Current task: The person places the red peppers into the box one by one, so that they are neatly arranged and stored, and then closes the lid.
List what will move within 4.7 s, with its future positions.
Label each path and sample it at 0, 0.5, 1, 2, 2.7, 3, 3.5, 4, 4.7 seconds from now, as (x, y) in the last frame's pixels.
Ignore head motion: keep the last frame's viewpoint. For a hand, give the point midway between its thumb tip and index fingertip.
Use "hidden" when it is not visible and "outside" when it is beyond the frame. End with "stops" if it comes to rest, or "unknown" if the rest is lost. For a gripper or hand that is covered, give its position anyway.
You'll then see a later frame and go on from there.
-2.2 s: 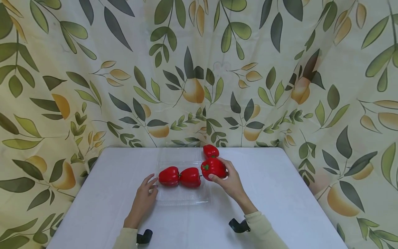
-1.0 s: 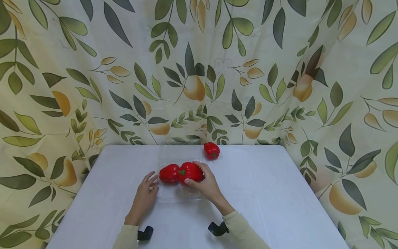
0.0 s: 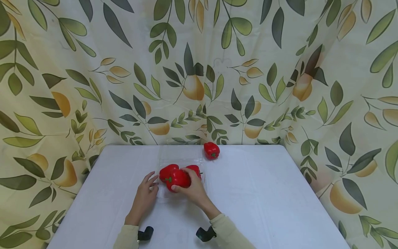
red bell pepper: (178, 180) (173, 183) (172, 184) (172, 188) stops
right hand: (184, 178) (180, 182) (178, 183) (180, 187) (180, 187) (181, 185) (188, 174) (199, 168) (214, 166)

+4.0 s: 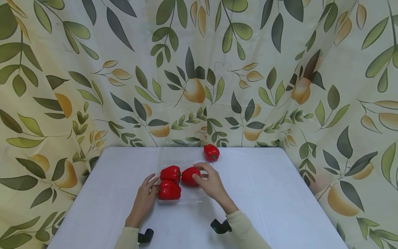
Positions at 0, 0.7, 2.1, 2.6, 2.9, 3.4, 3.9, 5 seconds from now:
right hand: (200, 170) (214, 168) (226, 163) (225, 156) (224, 154) (224, 152) (220, 151) (227, 151)

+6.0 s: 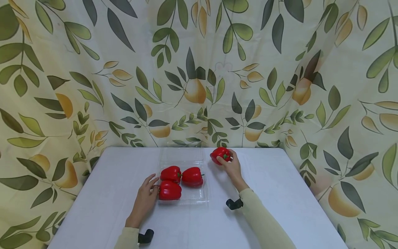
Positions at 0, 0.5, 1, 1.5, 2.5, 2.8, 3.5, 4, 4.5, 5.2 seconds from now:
red bell pepper: (221, 156) (220, 157) (220, 157) (216, 160) (207, 170) (201, 173) (194, 178) (192, 183) (191, 186) (191, 190)
right hand: (230, 153) (230, 154) (230, 155) (226, 157) (213, 166) (208, 170) (200, 175) (196, 183) (195, 185) (195, 189)

